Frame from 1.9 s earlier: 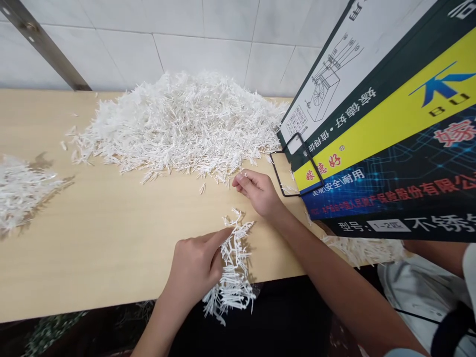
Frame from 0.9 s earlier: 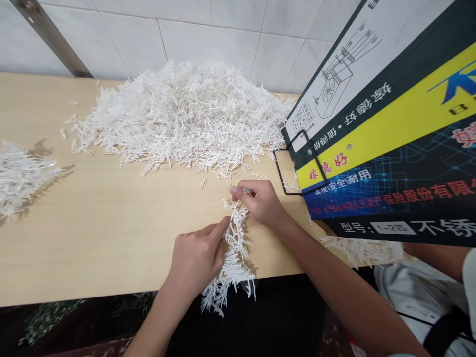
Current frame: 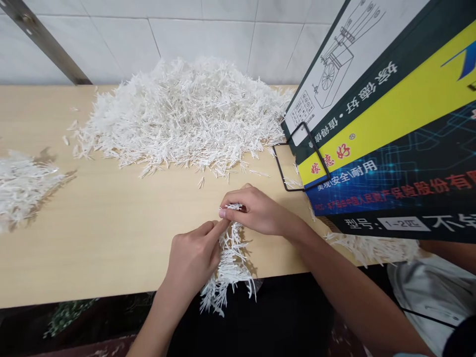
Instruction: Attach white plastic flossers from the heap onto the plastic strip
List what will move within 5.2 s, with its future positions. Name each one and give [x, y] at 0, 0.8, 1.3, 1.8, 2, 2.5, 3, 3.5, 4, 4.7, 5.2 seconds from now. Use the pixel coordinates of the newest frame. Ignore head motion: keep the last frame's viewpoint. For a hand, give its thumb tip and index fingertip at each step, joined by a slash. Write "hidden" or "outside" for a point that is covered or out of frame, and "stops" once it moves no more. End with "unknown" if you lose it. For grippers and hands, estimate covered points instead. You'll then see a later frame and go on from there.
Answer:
left hand: [207, 238]/[230, 217] [210, 229]/[218, 236] [211, 224]/[217, 225] [213, 227]/[219, 234] [214, 227]/[219, 230] [215, 227]/[222, 225] [209, 229]/[216, 237] [209, 232]/[218, 228] [209, 229]/[218, 225] [208, 232]/[218, 224] [208, 235]/[216, 230]
right hand: [219, 213]/[224, 220] [239, 201]/[225, 189] [221, 225]/[212, 216] [219, 222]/[209, 211] [220, 219]/[218, 219] [227, 189]/[226, 199] [231, 183]/[218, 174] [233, 225]/[208, 221] [228, 206]/[216, 198] [233, 224]/[216, 215] [226, 228]/[210, 225]

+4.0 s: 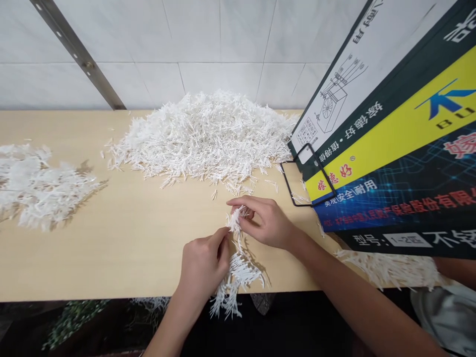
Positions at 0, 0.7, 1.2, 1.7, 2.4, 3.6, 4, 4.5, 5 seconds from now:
white branched plastic strip with flossers: [238, 262] [238, 265] [239, 269] [239, 262] [238, 262] [224, 260] [231, 269] [222, 273] [223, 277]
left hand: [221, 238]/[229, 236] [220, 241]/[229, 235] [220, 244]/[228, 241] [222, 239]/[231, 235] [221, 239]/[226, 245] [215, 228]/[222, 233] [225, 228]/[226, 227] [221, 224]/[222, 233] [221, 225]/[220, 241]
right hand: [240, 217]/[229, 209] [245, 234]/[229, 225] [238, 237]/[223, 233] [238, 207]/[235, 215] [249, 210]/[230, 194] [240, 210]/[225, 189] [234, 219]/[223, 218] [224, 234]/[228, 221] [223, 229]/[215, 216]

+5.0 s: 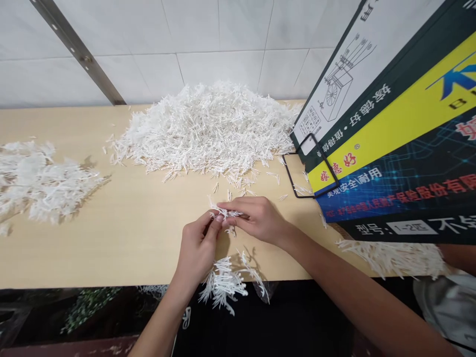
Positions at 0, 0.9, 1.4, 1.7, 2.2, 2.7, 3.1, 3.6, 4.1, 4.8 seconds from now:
left hand: [223, 216]/[222, 232] [224, 222]/[225, 237] [222, 221]/[221, 235] [223, 218]/[220, 236] [219, 216]/[223, 226] [230, 218]/[227, 227] [223, 218]/[213, 237] [234, 221]/[221, 240] [215, 212]/[219, 210] [205, 220]/[202, 210]
right hand: [225, 220]/[217, 208] [250, 181]/[245, 194] [246, 184]/[243, 194] [222, 218]/[215, 192] [243, 185]/[236, 175] [234, 203]/[234, 213] [243, 188]/[237, 174] [267, 170]/[260, 186] [246, 193]/[237, 188] [247, 267]/[240, 269]

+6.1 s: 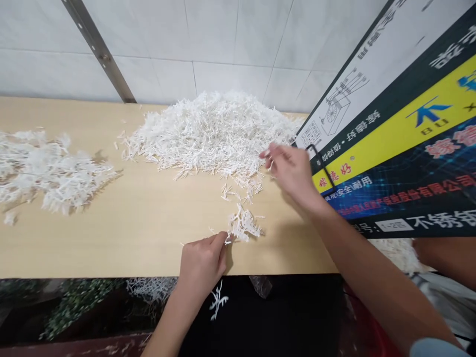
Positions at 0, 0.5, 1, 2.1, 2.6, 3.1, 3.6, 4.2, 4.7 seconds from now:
white branched plastic strip with flossers: [237, 230] [241, 233] [242, 235] [240, 242] [243, 240] [239, 231] [239, 226] [236, 225] [181, 223]
left hand: [221, 241]/[225, 246] [215, 244]/[227, 244] [209, 255]/[226, 248] [216, 245]/[227, 245] [215, 247]/[227, 242] [213, 248]/[225, 246] [216, 242]/[223, 246] [223, 239]/[224, 247] [196, 222]/[202, 215]
right hand: [272, 142]/[265, 160] [242, 211]/[232, 207] [246, 183]/[240, 189] [235, 230]/[228, 227] [254, 224]/[249, 229] [256, 182]/[247, 187] [247, 188]/[244, 197] [241, 169]/[232, 166] [234, 195]/[233, 195]

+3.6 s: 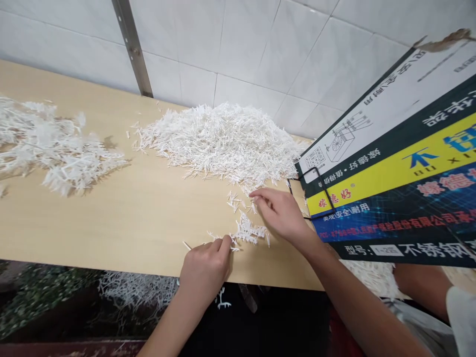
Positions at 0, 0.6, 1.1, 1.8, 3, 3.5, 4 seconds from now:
white branched plastic strip with flossers: [242, 233] [239, 232] [191, 222] [180, 237] [210, 215] [226, 277] [179, 287]
small bunch of white flossers: hidden hidden [245, 204] [248, 200] [280, 263] [279, 288] [261, 292]
left hand: [219, 246]/[224, 251] [226, 244]/[225, 252] [207, 223]/[211, 217] [212, 227]/[210, 211] [253, 217]/[245, 210] [285, 282]/[269, 284] [237, 271]/[237, 246]
right hand: [255, 197]/[250, 205] [250, 179]/[241, 174] [244, 202]/[241, 202] [247, 206]/[247, 193] [284, 280]/[292, 261] [278, 298]/[274, 289] [269, 302]/[265, 297]

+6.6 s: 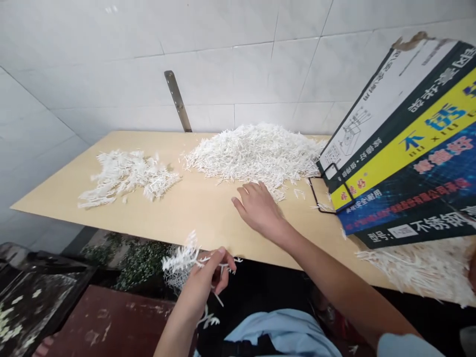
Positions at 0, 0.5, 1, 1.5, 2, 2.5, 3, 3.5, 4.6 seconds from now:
white branched plastic strip with flossers: [192, 263] [265, 223] [266, 234] [273, 233] [274, 243] [274, 250] [273, 235] stops
left hand: [228, 243]/[236, 270] [282, 227]/[277, 241] [267, 221]/[265, 231] [280, 236]/[273, 231] [273, 239]/[275, 246] [275, 239]/[277, 247] [271, 232]/[273, 240] [271, 229]/[274, 235] [270, 225]/[275, 229]
right hand: [234, 198]/[235, 195] [280, 214]/[278, 213] [285, 225]/[278, 207] [277, 225]/[283, 222] [273, 241]/[265, 220] [274, 231]/[264, 228] [297, 199]/[289, 188] [289, 199]/[285, 209] [282, 224]/[270, 221]

